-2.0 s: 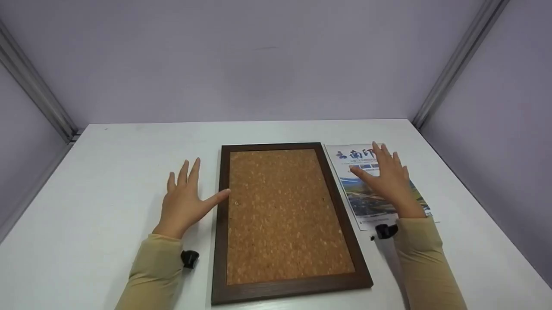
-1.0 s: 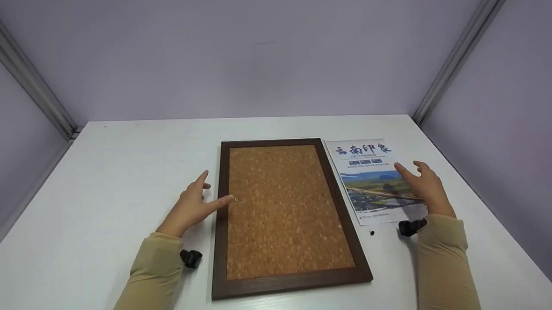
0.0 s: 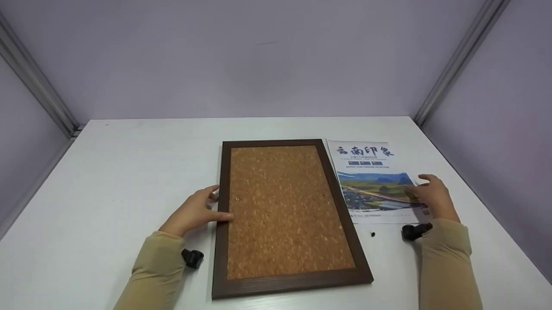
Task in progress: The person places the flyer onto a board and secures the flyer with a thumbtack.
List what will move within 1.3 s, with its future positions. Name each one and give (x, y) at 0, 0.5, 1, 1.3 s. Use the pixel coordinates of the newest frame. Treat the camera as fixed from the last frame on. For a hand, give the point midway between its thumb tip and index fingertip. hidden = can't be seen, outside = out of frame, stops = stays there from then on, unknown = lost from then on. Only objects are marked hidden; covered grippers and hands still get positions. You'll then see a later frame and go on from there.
right hand: (412, 179) (414, 180) (423, 177) (420, 179)

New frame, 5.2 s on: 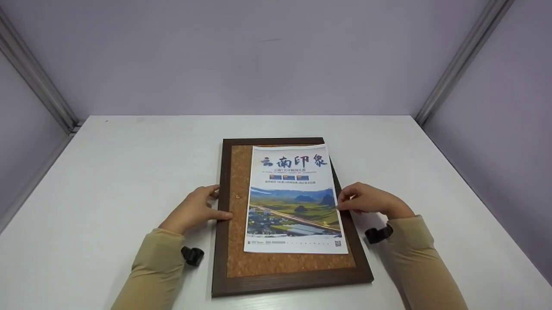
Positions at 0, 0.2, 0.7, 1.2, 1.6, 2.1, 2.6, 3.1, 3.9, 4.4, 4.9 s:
small black thumbtack: (319, 260) (319, 260) (319, 260) (319, 260) (319, 260) (319, 260) (319, 260) (372, 230) (350, 200) (336, 180) (322, 166)
left hand: (228, 198) (230, 194) (236, 187) stops
right hand: (338, 206) (339, 206) (339, 207) (348, 202) (360, 198) (366, 208) (372, 222) (376, 229) (354, 197) (340, 179) (325, 162)

